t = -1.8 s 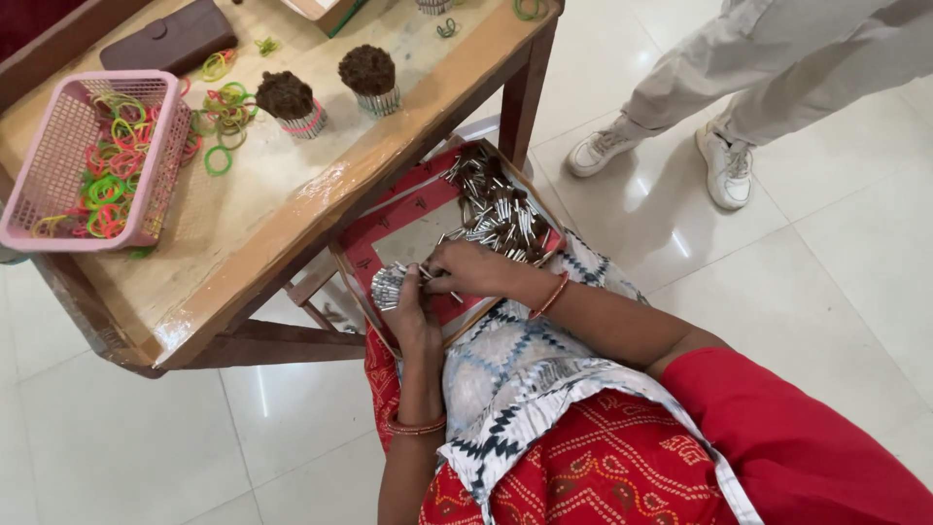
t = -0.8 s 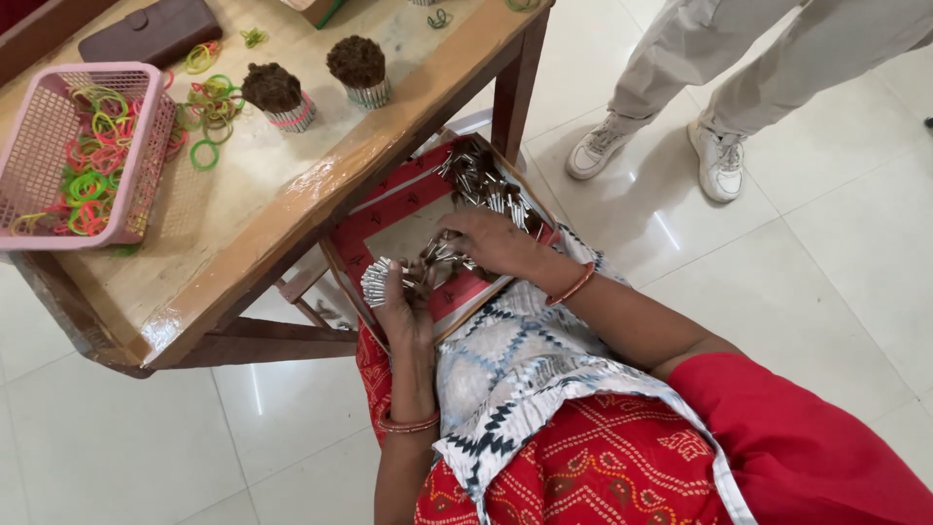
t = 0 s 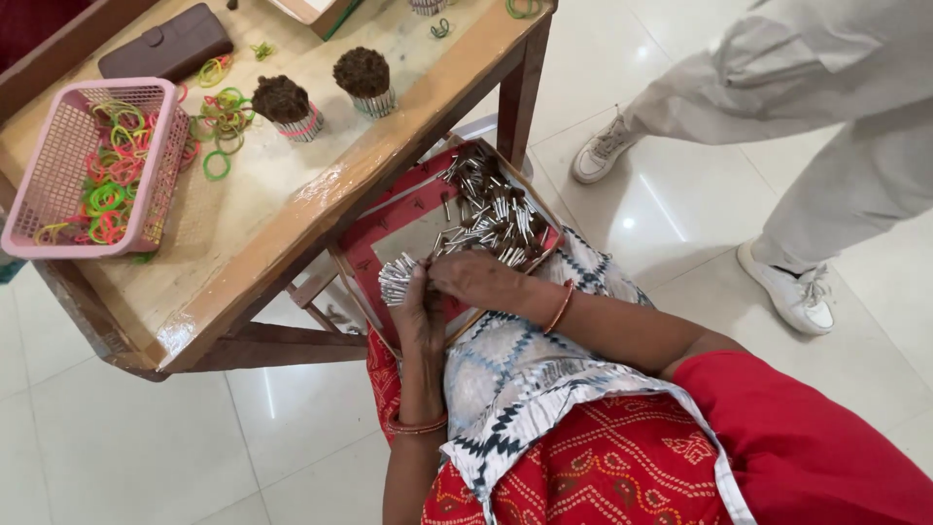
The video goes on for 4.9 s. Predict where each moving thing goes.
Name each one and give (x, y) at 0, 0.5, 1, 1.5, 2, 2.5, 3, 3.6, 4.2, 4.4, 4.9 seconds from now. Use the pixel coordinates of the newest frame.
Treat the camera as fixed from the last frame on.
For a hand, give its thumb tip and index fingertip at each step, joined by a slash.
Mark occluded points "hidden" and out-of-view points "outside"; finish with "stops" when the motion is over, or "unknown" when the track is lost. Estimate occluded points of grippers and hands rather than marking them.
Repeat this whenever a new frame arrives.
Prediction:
bundle of brown brush heads with metal ferrules: (405, 281) (429, 290) (437, 282) (399, 292) (410, 286) (390, 295) (393, 292) (397, 290) (399, 277) (411, 285) (420, 286)
left hand: (415, 271)/(413, 263) (448, 285)/(442, 266) (454, 284)/(455, 274) (403, 278)/(405, 272) (415, 275)/(415, 270) (397, 276)/(394, 274) (402, 274)/(402, 272) (411, 275)/(412, 268) (407, 265)/(410, 260) (426, 278)/(426, 261) (451, 280)/(439, 255)
right hand: (435, 282)/(431, 273) (459, 320)/(408, 285) (449, 269)/(414, 236) (460, 226)/(461, 217) (436, 267)/(438, 259) (445, 270)/(447, 262) (448, 276)/(443, 263) (428, 244)/(423, 237) (428, 294)/(415, 270) (429, 329)/(387, 279) (448, 317)/(395, 286)

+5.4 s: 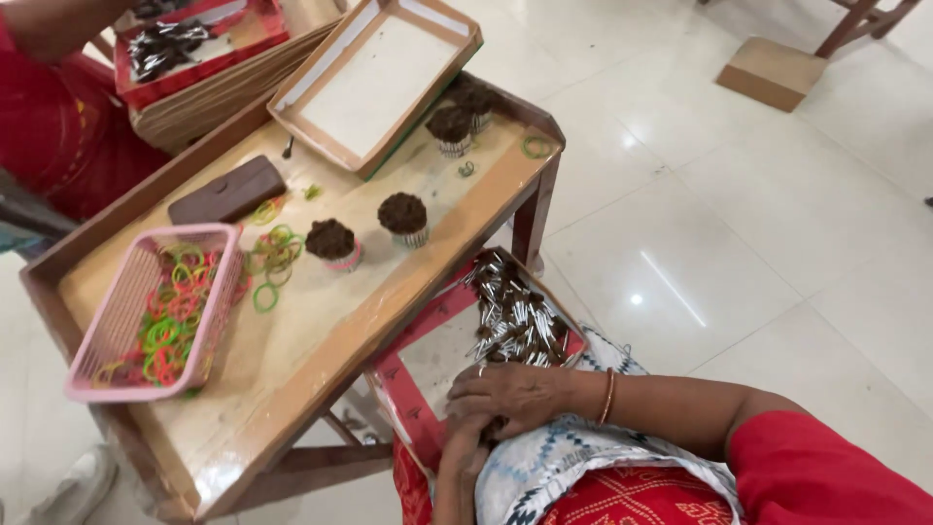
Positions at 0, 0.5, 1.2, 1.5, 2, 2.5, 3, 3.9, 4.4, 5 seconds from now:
bundle of brown brush heads with metal ferrules: (472, 398) (482, 400) (462, 380) (440, 393) (464, 395) (483, 390) (453, 388) (469, 394) (463, 388) (479, 368)
dark green rubber band: (466, 169) (471, 243) (479, 352) hidden hidden hidden hidden hidden hidden hidden
left hand: (492, 407)/(490, 395) (497, 394)/(484, 372) (484, 380)/(464, 361) (455, 399)/(439, 373) (489, 386)/(458, 372) (512, 398)/(436, 363) (482, 386)/(447, 358) (494, 391)/(469, 372) (500, 382)/(457, 364) (495, 370)/(482, 347)
right hand: (495, 440)/(451, 409) (467, 175)/(478, 169) (483, 354)/(486, 361) (489, 340)/(485, 349) (501, 415)/(484, 355) (493, 425)/(466, 376) (498, 430)/(460, 357) (500, 431)/(450, 384) (474, 350)/(455, 376) (480, 342)/(467, 352)

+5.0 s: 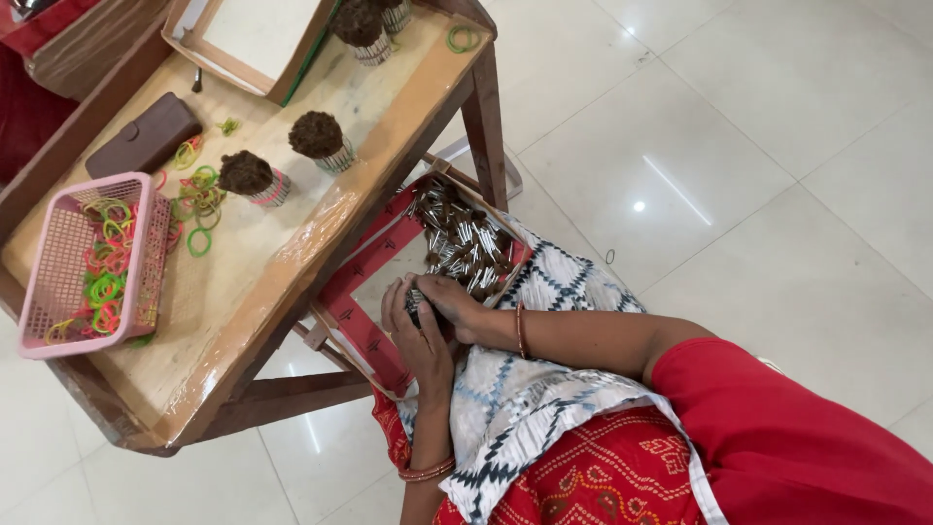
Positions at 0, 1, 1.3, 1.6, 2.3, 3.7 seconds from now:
bundle of brown brush heads with metal ferrules: (418, 302) (357, 158) (337, 112) (335, 113) (354, 109) (354, 109)
left hand: (422, 303)/(409, 282) (380, 302)/(372, 281) (375, 304)/(379, 282) (383, 303)/(394, 284) (479, 333)/(482, 320) (419, 308)/(430, 288)
right hand: (418, 276)/(408, 288) (316, 100)/(323, 87) (316, 119)/(322, 102) (317, 110)/(324, 97) (358, 133)/(361, 115) (436, 333)/(434, 320)

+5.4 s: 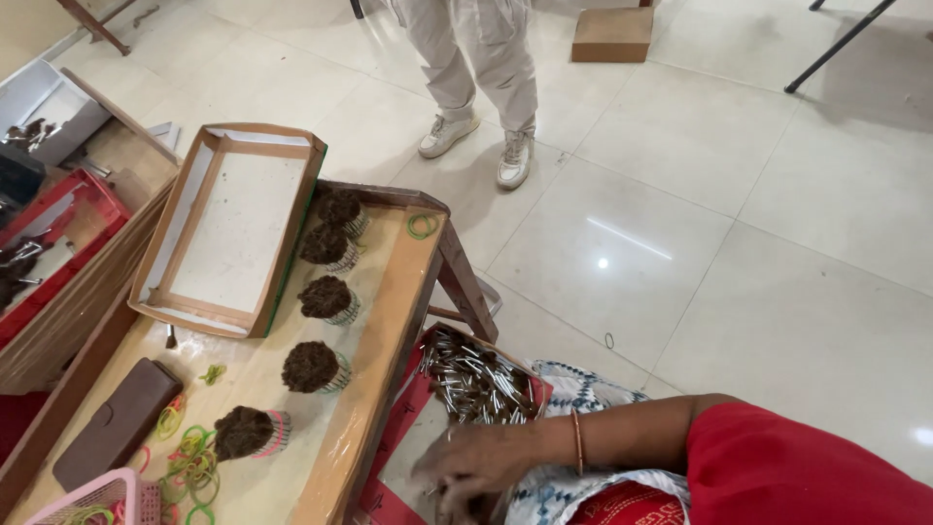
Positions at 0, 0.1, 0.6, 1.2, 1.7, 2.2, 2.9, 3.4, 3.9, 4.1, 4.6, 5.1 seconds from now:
small bunch of brown brush heads with metal ferrules: hidden (448, 502) (439, 504) (425, 509) (423, 516) (420, 520) (440, 503) (439, 502) (453, 498) (442, 503) outside outside
right hand: (454, 501)/(420, 482) (446, 449)/(429, 438) (467, 495)/(428, 472) (451, 431)/(445, 424) (446, 466)/(433, 465) (447, 413)/(442, 408) (454, 482)/(443, 468) (438, 464)/(447, 461) (443, 477)/(438, 472) (444, 468)/(429, 474) (458, 459)/(458, 449) (443, 460)/(441, 447)

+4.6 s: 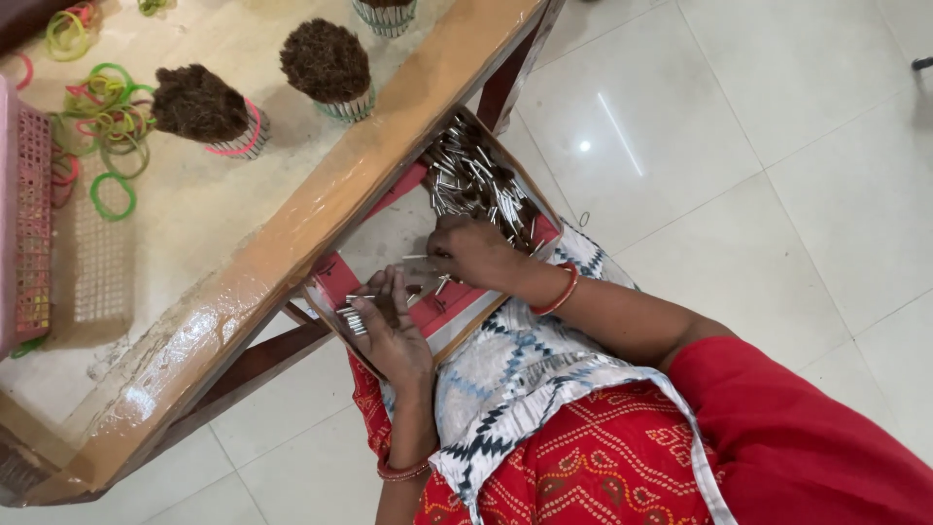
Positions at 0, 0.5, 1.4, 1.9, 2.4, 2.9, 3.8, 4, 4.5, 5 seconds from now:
small bunch of brown brush heads with metal ferrules: (363, 316) (364, 308) (364, 318) (375, 309) (410, 295) (370, 300) (413, 296) (407, 296) (402, 295) (397, 295)
left hand: (359, 300)/(370, 287) (372, 293)/(381, 277) (368, 296)/(375, 277) (375, 294)/(384, 282) (415, 282)/(425, 271) (373, 282)/(385, 272) (425, 284)/(433, 276) (421, 283)/(431, 273) (444, 288)/(444, 277) (402, 281)/(412, 272)
right hand: (435, 265)/(438, 256) (432, 262)/(433, 248) (415, 284)/(406, 274) (425, 268)/(429, 257) (440, 277)/(416, 275) (482, 263)/(480, 256) (450, 283)/(427, 281) (445, 258)/(421, 255) (445, 343)/(397, 294) (436, 254)/(428, 243)

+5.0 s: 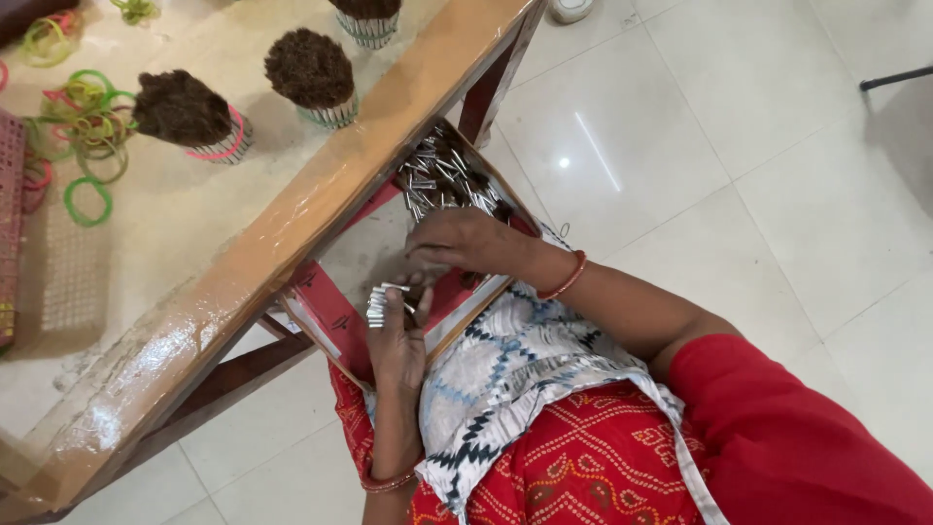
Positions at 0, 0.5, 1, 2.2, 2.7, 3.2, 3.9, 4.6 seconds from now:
small bunch of brown brush heads with metal ferrules: (386, 305) (385, 305) (383, 302) (362, 320) (343, 331) (384, 306) (402, 301) (342, 326)
left hand: (391, 291)/(401, 283) (385, 292)/(401, 285) (395, 289)/(399, 279) (372, 296)/(379, 283) (340, 312)/(343, 302) (390, 292)/(406, 290) (420, 296)/(416, 279) (354, 302)/(349, 290)
right hand: (425, 263)/(417, 252) (436, 230)/(451, 223) (424, 255)/(428, 248) (425, 242)/(410, 217) (402, 270)/(401, 264) (431, 323)/(418, 310) (451, 292)/(418, 285) (429, 248)/(430, 236)

